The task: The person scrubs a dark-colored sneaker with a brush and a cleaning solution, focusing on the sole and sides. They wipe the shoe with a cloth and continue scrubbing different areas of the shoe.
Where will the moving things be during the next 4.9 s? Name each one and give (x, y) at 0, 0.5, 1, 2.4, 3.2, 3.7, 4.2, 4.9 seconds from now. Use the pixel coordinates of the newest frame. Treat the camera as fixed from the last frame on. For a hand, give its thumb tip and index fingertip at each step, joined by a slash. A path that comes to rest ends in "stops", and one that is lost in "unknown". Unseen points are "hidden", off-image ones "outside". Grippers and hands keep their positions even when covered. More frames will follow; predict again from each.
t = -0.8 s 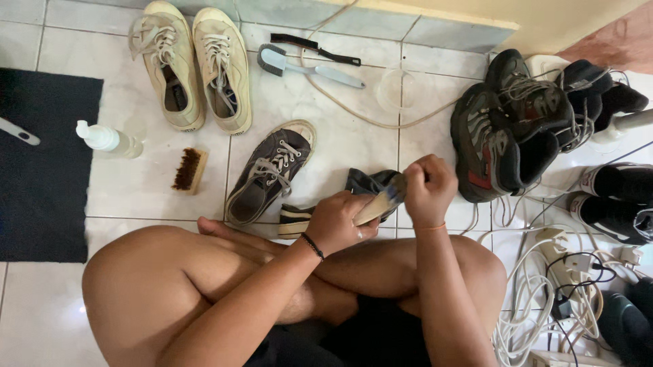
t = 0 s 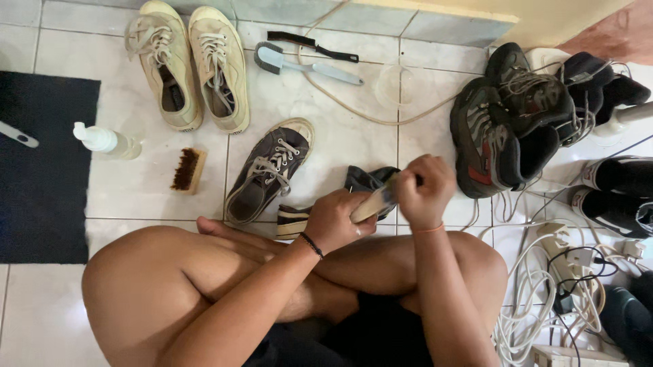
dark sneaker with white side stripe: (342, 212) (341, 213) (340, 215) (343, 211) (343, 213) (342, 214) (343, 213) (339, 174)
wooden brush with blue bristles: (398, 187) (386, 193) (383, 196) (408, 182) (405, 184) (397, 191) (388, 201) (460, 185)
right hand: (405, 170)/(408, 181) (384, 178)/(392, 189) (376, 184)/(385, 193) (422, 165)/(423, 178) (417, 167)/(420, 178) (406, 172)/(408, 183) (390, 181)/(396, 193) (488, 159)/(467, 175)

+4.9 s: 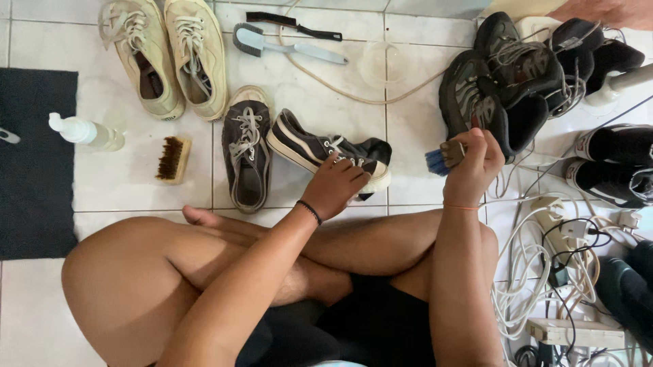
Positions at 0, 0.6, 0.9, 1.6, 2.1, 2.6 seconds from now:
dark sneaker with white side stripe: (326, 155) (321, 165) (333, 163) (306, 159) (320, 168) (329, 171)
wooden brush with blue bristles: (447, 157) (445, 158) (464, 154) (444, 152) (356, 123) (352, 117)
left hand: (356, 191)/(365, 177) (342, 189)/(368, 163) (350, 194)/(380, 146) (308, 127)/(274, 122) (324, 137)/(297, 120) (326, 149)/(312, 126)
right hand: (474, 129)/(454, 146) (494, 131)/(452, 147) (520, 122)/(474, 131) (476, 130)/(462, 143) (375, 98)/(368, 113) (365, 103)/(361, 106)

